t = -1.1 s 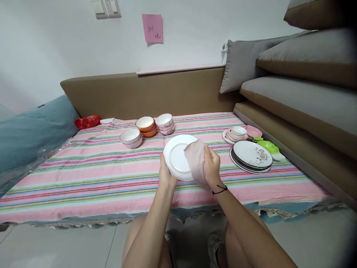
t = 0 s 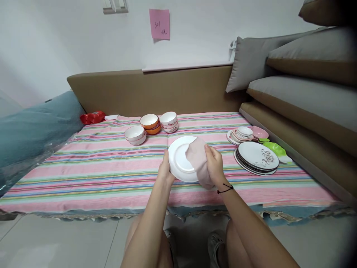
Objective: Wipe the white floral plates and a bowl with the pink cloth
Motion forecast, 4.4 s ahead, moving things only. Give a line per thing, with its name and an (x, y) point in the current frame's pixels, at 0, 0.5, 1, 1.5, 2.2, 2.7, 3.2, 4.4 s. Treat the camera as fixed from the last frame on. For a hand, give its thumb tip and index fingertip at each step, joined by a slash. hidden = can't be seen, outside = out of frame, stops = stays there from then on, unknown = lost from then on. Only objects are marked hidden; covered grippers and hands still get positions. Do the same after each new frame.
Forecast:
white floral plate: (187, 159) (189, 173) (184, 157) (190, 176) (188, 156) (183, 157) (185, 164) (191, 166)
pink cloth: (199, 161) (193, 163) (197, 160) (194, 165) (202, 159) (191, 159) stops
left hand: (167, 148)/(175, 150) (180, 153)/(179, 164) (165, 146)/(172, 149) (183, 155)/(182, 168) (169, 150)/(178, 150) (164, 148)/(181, 148) (169, 151)/(179, 152) (177, 154)/(183, 153)
right hand: (206, 145)/(206, 155) (197, 148)/(202, 159) (207, 146)/(201, 155) (197, 149)/(200, 161) (205, 147)/(205, 152) (178, 177)/(172, 167) (182, 162)/(182, 152) (181, 164)/(181, 157)

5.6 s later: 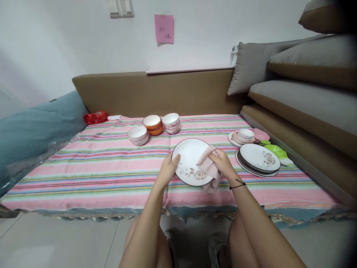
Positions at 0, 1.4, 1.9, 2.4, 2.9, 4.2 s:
white floral plate: (193, 162) (190, 160) (193, 171) (190, 158) (196, 170) (183, 153)
pink cloth: (210, 166) (206, 164) (207, 162) (206, 164) (206, 163) (200, 169)
left hand: (182, 155)/(182, 155) (178, 151)/(178, 154) (182, 156)/(182, 161) (178, 151)/(176, 159) (187, 156)/(182, 164) (170, 149)/(169, 158)
right hand: (205, 152)/(206, 155) (204, 153)/(205, 155) (203, 153)/(206, 159) (204, 152)/(205, 156) (204, 154)/(203, 154) (195, 157)/(195, 158)

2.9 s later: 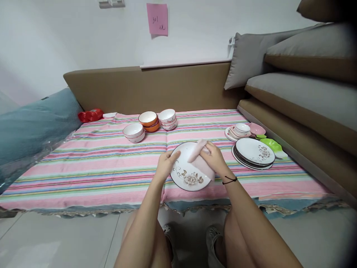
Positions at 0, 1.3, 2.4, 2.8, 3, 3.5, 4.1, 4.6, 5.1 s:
white floral plate: (191, 166) (178, 150) (175, 151) (192, 180) (192, 176) (176, 152) (185, 164) (182, 145) (190, 168)
pink cloth: (201, 159) (196, 165) (192, 166) (202, 163) (201, 161) (198, 166) (198, 158) (194, 164) (198, 164)
left hand: (181, 152)/(177, 160) (165, 145)/(164, 155) (162, 147)/(163, 153) (188, 160)/(181, 170) (188, 159)/(181, 168) (163, 147)/(162, 156) (172, 151)/(168, 161) (170, 144)/(170, 152) (184, 157)/(181, 149)
right hand: (199, 150)/(198, 150) (190, 153)/(191, 154) (188, 154)/(187, 154) (196, 155)/(200, 158) (197, 153)/(202, 157) (192, 152)/(195, 154) (195, 149)/(200, 154) (191, 150)/(190, 149) (197, 159)/(198, 163)

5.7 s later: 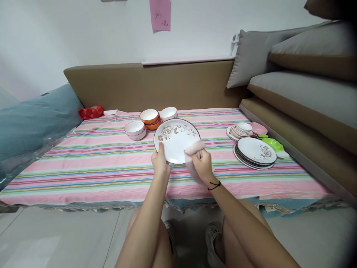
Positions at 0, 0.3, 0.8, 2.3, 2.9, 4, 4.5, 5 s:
white floral plate: (177, 141) (180, 144) (189, 167) (181, 149) (187, 151) (184, 150) (187, 152) (184, 151)
pink cloth: (194, 159) (198, 160) (202, 161) (183, 155) (185, 157) (186, 164) (187, 156) (190, 157)
left hand: (161, 141)/(162, 141) (164, 141)/(166, 143) (182, 150)/(181, 157) (162, 145)/(176, 141) (167, 144)/(181, 144) (164, 145)/(177, 141) (169, 145)/(182, 141) (166, 144)/(178, 140)
right hand: (194, 153)/(201, 159) (194, 148)/(204, 155) (198, 152)/(203, 157) (181, 165)/(169, 159) (181, 163)/(174, 165) (184, 162)/(177, 163) (182, 163)/(174, 152) (185, 158)/(181, 145)

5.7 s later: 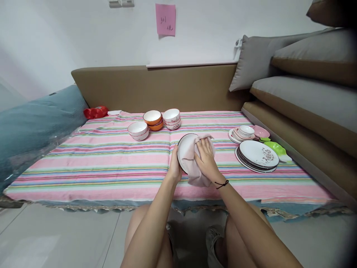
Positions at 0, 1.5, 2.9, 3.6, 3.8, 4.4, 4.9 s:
white floral plate: (194, 155) (184, 154) (194, 158) (197, 145) (189, 151) (193, 153) (193, 154)
pink cloth: (196, 160) (188, 163) (198, 158) (206, 148) (204, 156) (204, 154) (203, 153)
right hand: (194, 152)/(195, 140) (202, 150)/(204, 154) (183, 161)/(183, 146) (186, 143)/(188, 130) (184, 147)/(187, 137) (188, 152)/(187, 141) (187, 151)/(187, 141)

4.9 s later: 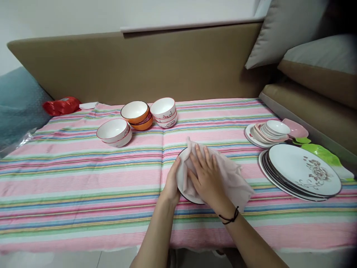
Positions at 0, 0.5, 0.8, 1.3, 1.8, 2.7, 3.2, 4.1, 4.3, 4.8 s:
white floral plate: (198, 175) (197, 172) (202, 175) (174, 166) (177, 173) (188, 189) (177, 168) (183, 178) (182, 193) (194, 142)
pink cloth: (215, 175) (212, 170) (216, 175) (211, 174) (195, 174) (199, 178) (205, 175) (204, 181) (205, 191) (203, 175)
left hand: (179, 156)/(186, 153) (177, 156)/(187, 150) (181, 159)/(194, 153) (152, 159)/(164, 153) (155, 161)/(168, 155) (174, 168)/(184, 170) (154, 163)/(163, 155) (158, 158)/(171, 156) (160, 159)/(174, 162) (153, 150)/(173, 146)
right hand: (188, 169)/(187, 151) (182, 172)/(178, 154) (192, 163)/(192, 144) (181, 172)/(177, 156) (165, 184)/(156, 167) (184, 160)/(190, 164) (200, 154)/(209, 167) (201, 160)/(206, 168) (196, 169)/(202, 176) (207, 154)/(206, 150)

